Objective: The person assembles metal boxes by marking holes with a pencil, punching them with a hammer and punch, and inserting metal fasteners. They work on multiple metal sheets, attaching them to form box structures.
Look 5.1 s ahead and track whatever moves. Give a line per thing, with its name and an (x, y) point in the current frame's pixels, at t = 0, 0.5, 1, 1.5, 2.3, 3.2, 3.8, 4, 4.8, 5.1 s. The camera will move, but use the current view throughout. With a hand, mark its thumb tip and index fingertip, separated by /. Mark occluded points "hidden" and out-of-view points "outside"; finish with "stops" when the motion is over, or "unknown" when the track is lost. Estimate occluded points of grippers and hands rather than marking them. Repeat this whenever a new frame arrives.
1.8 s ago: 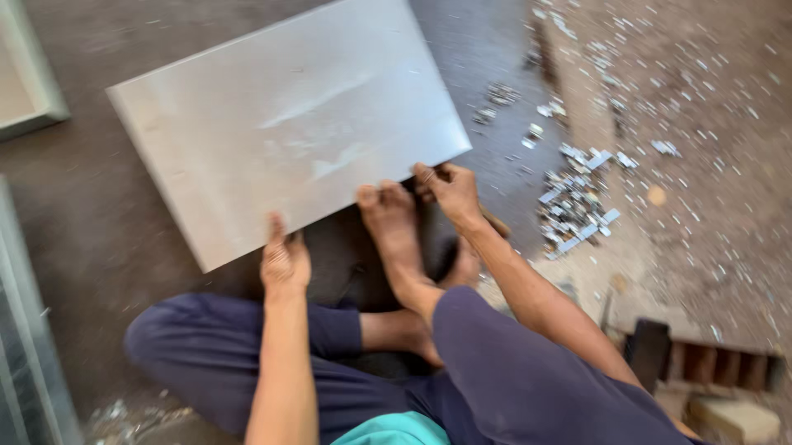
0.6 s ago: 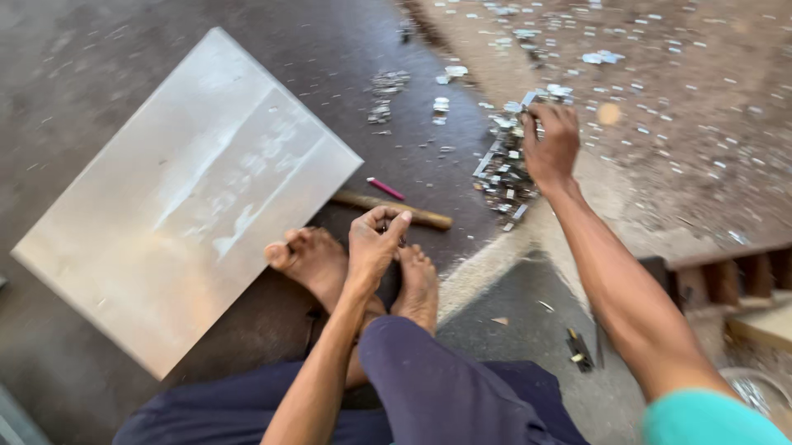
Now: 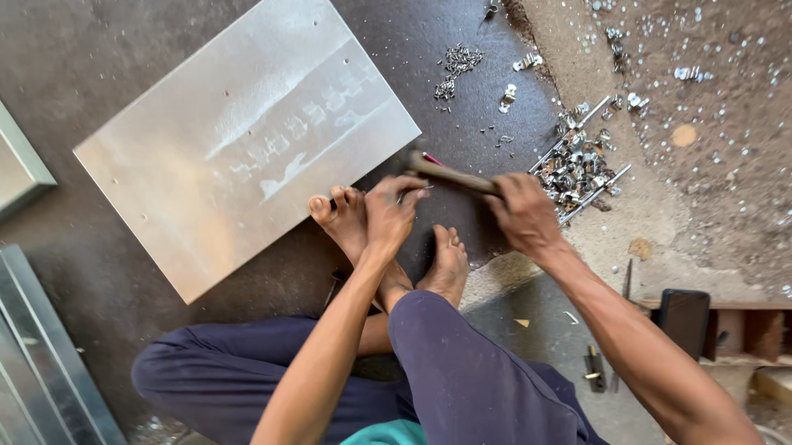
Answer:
wooden-handled hammer: (460, 179) (470, 227) (502, 268) stops
steel latch rod with hasp: hidden hidden hidden hidden hidden (508, 196) (347, 118) (323, 135) (313, 231) (326, 236)
small steel guide bracket: hidden hidden hidden hidden (241, 210) (241, 210) (233, 207) (237, 197) (305, 249) (326, 253)
small steel guide bracket: hidden hidden hidden hidden (232, 180) (232, 180) (232, 180) (232, 180) (271, 169) (275, 175)
left hand: (419, 191)/(419, 182) (426, 195)/(423, 187) (430, 187)/(439, 176) (332, 178)/(328, 151) (335, 215)/(332, 199) (463, 229)/(454, 187) (271, 201)/(252, 181) (264, 197)/(254, 186) (261, 170)/(265, 169) (262, 173)/(266, 174)
right hand: (485, 197)/(495, 181) (498, 260)/(495, 243) (531, 204)/(534, 209) (523, 122)/(522, 115) (564, 197)/(587, 184) (491, 171)/(497, 159) (354, 148)/(354, 161) (336, 164)/(333, 173) (336, 217)/(345, 233) (352, 219)/(357, 233)

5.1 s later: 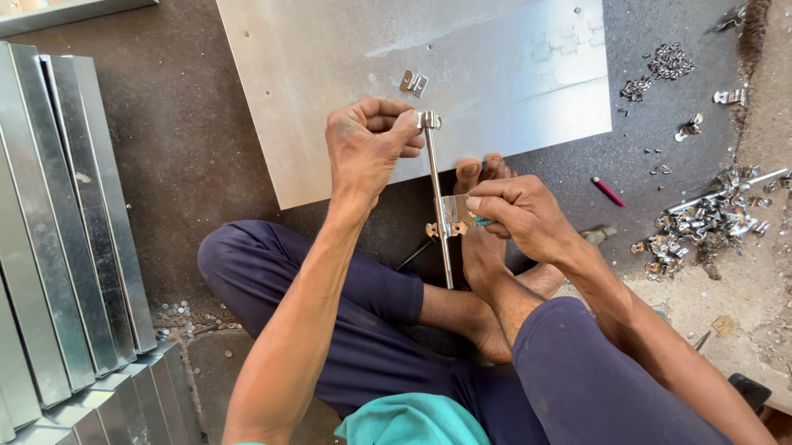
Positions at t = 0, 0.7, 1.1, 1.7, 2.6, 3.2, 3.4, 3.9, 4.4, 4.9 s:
short pink pencil: (608, 192) (608, 192) (608, 192) hidden hidden hidden hidden (627, 166) (417, 168) (404, 172)
steel latch rod with hasp: (443, 208) (509, 68) (472, 101) (430, 113) (416, 133) (424, 138) (407, 142) (421, 148) (420, 138) (419, 138)
small steel guide bracket: (445, 230) (476, 66) (443, 102) (402, 126) (413, 154) (406, 162) stops
small steel guide bracket: (427, 120) (541, 53) (499, 84) (447, 91) (408, 109) (414, 80) (382, 85) stops
small steel hasp staple: (415, 83) (455, 107) (461, 153) (441, 157) (444, 139) (450, 139) (444, 140) stops
left hand: (413, 110)/(411, 112) (448, 120)/(446, 94) (447, 151)/(455, 130) (437, 167)/(445, 150) (407, 167)/(403, 153) (410, 84)/(394, 62) (408, 85)/(372, 38) (415, 163)/(396, 67) (418, 151)/(392, 69) (419, 149)/(395, 69)
right hand: (477, 202)/(470, 216) (512, 117)/(494, 89) (483, 137)/(465, 118) (458, 143)/(438, 130) (450, 154)/(435, 122) (462, 157)/(443, 128) (498, 141)/(501, 117) (620, 169)/(634, 148) (428, 168)/(427, 155) (418, 170)/(415, 159)

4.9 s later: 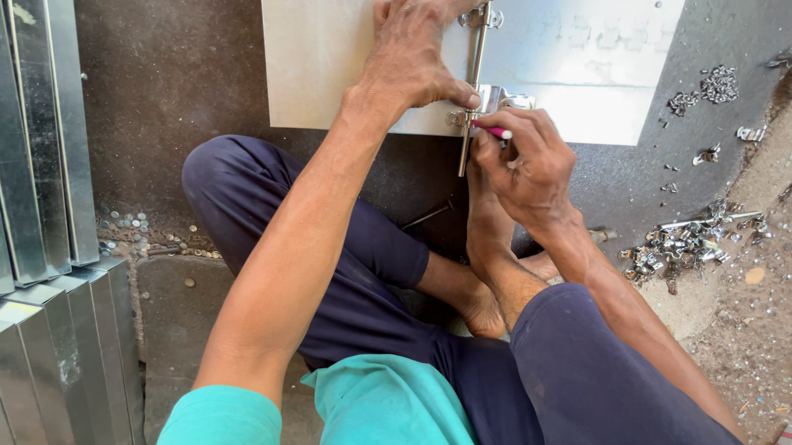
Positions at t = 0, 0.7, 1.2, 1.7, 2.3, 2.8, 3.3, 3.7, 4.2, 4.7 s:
short pink pencil: (493, 130) (533, 45) (511, 18) (484, 21) (554, 121) (530, 129) (532, 127) (535, 109) (583, 164) hidden
steel latch rod with hasp: (478, 96) (474, 97) (475, 94) (472, 96) (482, 97) (462, 95) (462, 95) (462, 95) (462, 95) (448, 184)
small steel guide bracket: (465, 119) (465, 119) (465, 119) (465, 119) (465, 119) (465, 119) (465, 119) (465, 119) (465, 119) (389, 169)
small steel guide bracket: (484, 19) (484, 19) (484, 19) (484, 19) (484, 19) (484, 19) (484, 19) (484, 19) (484, 19) (478, 175)
small steel hasp staple: (517, 103) (517, 103) (517, 103) (517, 103) (517, 103) (517, 103) (513, 107) (510, 107) (507, 113) (547, 146)
left hand: (472, 110)/(477, 7) (472, 113)/outside (470, 112)/(482, 4) (470, 109)/(480, 12) (475, 111)/outside (434, 52)/(428, 46) (503, 124)/(504, 98) (495, 123)/(505, 95) (493, 101)/(466, 31) (434, 202)/(464, 171)
right hand: (483, 132)/(486, 119) (522, 46)/(524, 43) (515, 24)/(512, 17) (480, 26)/(481, 8) (560, 123)/(545, 119) (507, 128)/(512, 113) (522, 131)/(528, 116) (532, 113)/(534, 100) (578, 173)/(587, 151) (559, 146)/(566, 135)

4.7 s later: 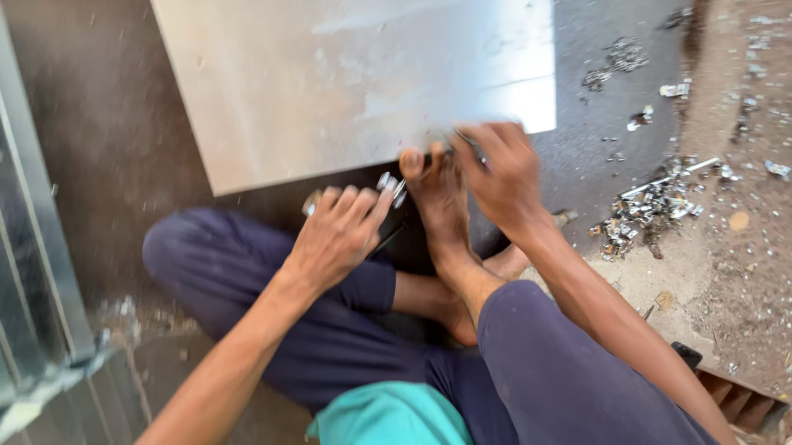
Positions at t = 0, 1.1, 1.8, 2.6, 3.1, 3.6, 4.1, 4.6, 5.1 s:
rectangular metal sheet: (359, 68) (380, 75) (389, 78) stops
wooden-handled hammer: (562, 220) (562, 220) (544, 254) (581, 216) (608, 236) (550, 193) (561, 185) (594, 192) (593, 199)
flat-headed steel punch: (389, 237) (389, 237) (371, 209) (410, 123) (412, 118) (420, 102) (435, 113) stops
steel latch rod with hasp: (365, 204) (365, 185) stops
small steel guide bracket: (314, 204) hidden (349, 202) stops
small steel guide bracket: (392, 188) (380, 172) (380, 172) hidden hidden hidden hidden hidden hidden
small steel hasp staple: (455, 142) (527, 154) stops
left hand: (368, 221)/(385, 186) (324, 163)/(338, 156) (375, 227)/(368, 217) (412, 128)/(414, 111) (412, 127)/(416, 107) (418, 113)/(422, 92) (429, 117)/(439, 98) (431, 122)/(440, 105) (429, 120)/(436, 107)
right hand: (460, 141)/(464, 129) (543, 105)/(539, 119) (538, 274)/(563, 262) (553, 250)/(556, 214) (546, 243)/(543, 211) (536, 241)/(540, 213) (543, 240)/(544, 210) (565, 250)/(576, 219) (565, 248)/(565, 228)

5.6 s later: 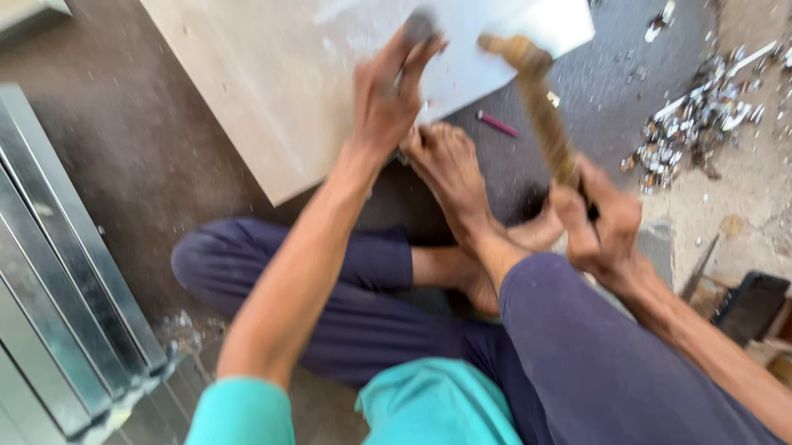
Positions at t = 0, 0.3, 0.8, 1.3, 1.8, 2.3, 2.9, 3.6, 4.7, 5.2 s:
wooden-handled hammer: (549, 130) (583, 106) (600, 116) (576, 115) (524, 130) (602, 31) (559, 106) (492, 79) (504, 35) (467, 41)
flat-headed steel punch: (418, 37) (442, 43) (446, 45) (446, 59) (442, 45) (402, 63) (444, 64) (207, 79) (340, 15) (341, 17)
left hand: (427, 53)/(430, 31) (442, 59)/(446, 35) (447, 59)/(450, 43) (442, 73)/(451, 46) (438, 64)/(449, 46) (402, 100)/(401, 51) (440, 74)/(450, 55) (235, 78)/(236, 62) (342, 27)/(335, 3) (347, 25)/(346, 14)
right hand: (563, 194)/(565, 174) (593, 176)/(594, 156) (560, 173)/(562, 146) (594, 190)/(604, 157) (563, 196)/(565, 170) (588, 93)/(576, 114) (576, 157)/(582, 169) (515, 130)/(523, 110) (506, 108)/(515, 113) (494, 108)/(504, 108)

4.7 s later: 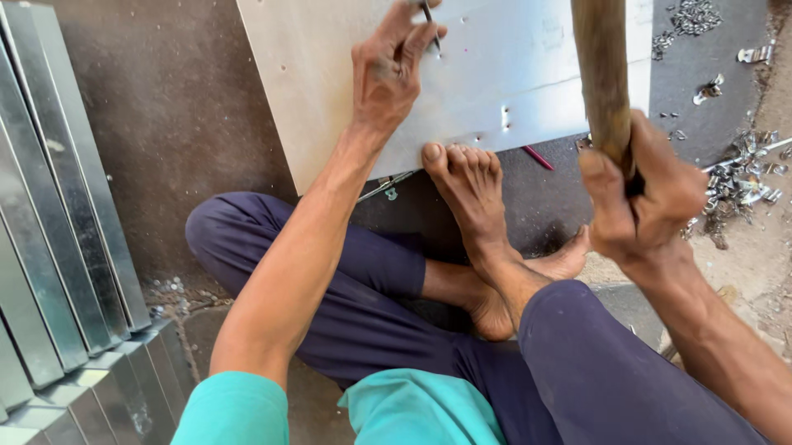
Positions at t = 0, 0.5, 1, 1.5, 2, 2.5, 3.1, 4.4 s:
wooden-handled hammer: (604, 80) (565, 75) (609, 72) (602, 76) (608, 263) (595, 248) stops
flat-headed steel punch: (428, 17) (427, 19) (461, 17) (466, 4) (417, 196) (430, 247) stops
steel latch rod with hasp: (386, 184) (386, 184) (386, 184) (386, 184) (386, 184) (386, 208) (424, 208) (349, 214)
small steel guide bracket: (389, 189) (389, 189) (389, 189) (389, 189) hidden hidden (389, 200) (457, 153)
left hand: (427, 30)/(426, 3) (431, 28)/(433, 17) (462, 32)/(464, 8) (464, 29)/outside (426, 214)/(420, 208) (384, 199)/(354, 150) (396, 209)/(393, 190) (452, 184)/(452, 159)
right hand: (586, 154)/(591, 159) (571, 150)/(578, 151) (599, 163)/(609, 152) (600, 159)/(605, 157) (621, 300)/(629, 276) (532, 176)/(533, 151) (686, 133)/(695, 127) (469, 183)/(474, 158)

